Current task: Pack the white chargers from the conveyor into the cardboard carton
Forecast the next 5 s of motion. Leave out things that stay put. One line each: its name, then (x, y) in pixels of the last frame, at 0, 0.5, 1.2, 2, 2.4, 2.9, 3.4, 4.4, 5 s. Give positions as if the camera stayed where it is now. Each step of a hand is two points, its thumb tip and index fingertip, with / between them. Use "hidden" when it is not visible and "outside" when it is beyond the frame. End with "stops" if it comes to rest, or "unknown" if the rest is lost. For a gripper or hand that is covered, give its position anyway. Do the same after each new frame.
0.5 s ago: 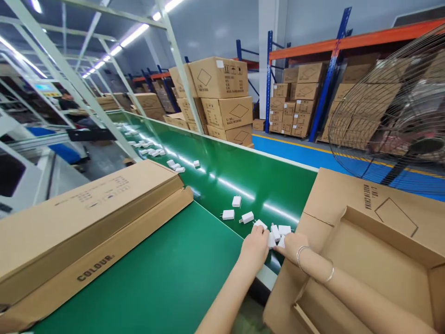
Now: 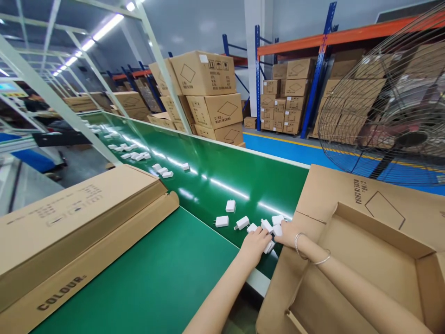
pair of white chargers: (264, 241) (266, 258) (285, 297) (315, 330) outside outside outside stops
pair of white chargers: (277, 227) (282, 219) (328, 297) outside outside outside outside stops
pair of white chargers: (226, 214) (226, 214) (226, 214) (226, 214) (226, 214) (226, 214) (252, 234) (252, 220) (304, 301)
pair of white chargers: hidden (274, 237) (274, 237) (274, 237) (274, 237) (274, 237) (274, 237) (274, 243) (347, 326)
left hand: (262, 244)/(271, 240) (267, 263)/(271, 247) (277, 309)/(288, 280) outside/(309, 323) outside/(302, 333) outside (254, 248)/(255, 242) (252, 225)/(253, 218) (302, 310)/(312, 297)
right hand: (277, 236)/(282, 228) (285, 225)/(281, 219) (319, 308)/(310, 280) outside outside outside (292, 241)/(288, 232) (277, 250)/(276, 240) (351, 307)/(324, 308)

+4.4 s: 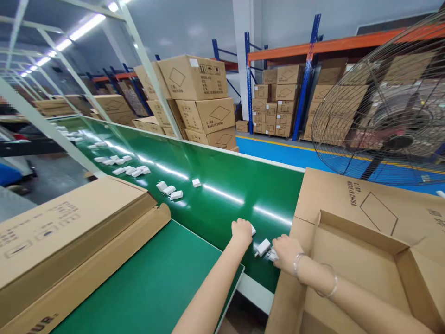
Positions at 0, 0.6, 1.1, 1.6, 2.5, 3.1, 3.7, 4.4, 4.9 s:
shallow open cardboard carton: (362, 276) (362, 276) (362, 276) (362, 276) (330, 279) (315, 232) stops
pair of white chargers: (250, 230) (309, 330) outside outside hidden hidden hidden hidden hidden
pair of white chargers: (274, 253) outside outside outside outside stops
white charger: (263, 247) (263, 247) (263, 247) (263, 247) (263, 247) (275, 259) (265, 255) (254, 251) (239, 201)
left hand: (251, 235)/(251, 227) (313, 333)/(323, 317) outside outside outside (235, 279)/(245, 278) (221, 257)/(229, 257) stops
right hand: (278, 261)/(276, 250) (365, 326)/(334, 326) outside outside outside/(333, 306) (275, 254)/(261, 248) (260, 259)/(244, 250) (259, 264)/(251, 245) (236, 206)/(240, 202)

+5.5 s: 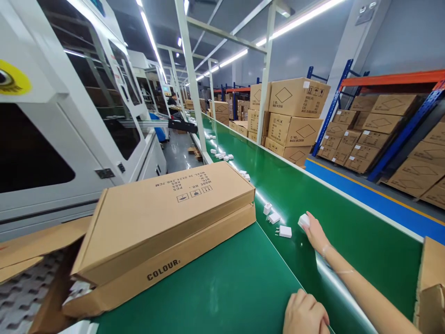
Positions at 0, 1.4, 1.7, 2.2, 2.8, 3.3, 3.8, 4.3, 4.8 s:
bunch of three white chargers: (275, 219) (275, 219) (275, 219) (275, 219) (275, 219) (306, 253) (308, 256) (310, 259) (324, 266)
left hand: (316, 323)/(321, 324) (318, 320)/(319, 316) (316, 321)/(318, 311) outside (331, 318)/(336, 284) (302, 283)/(302, 269) (301, 284)/(303, 268) (301, 281)/(297, 259) (298, 278)/(293, 256)

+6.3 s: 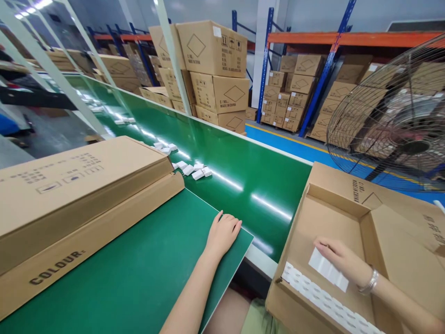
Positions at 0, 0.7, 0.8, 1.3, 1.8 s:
bunch of three white chargers: (329, 269) (363, 310) (368, 317) hidden hidden

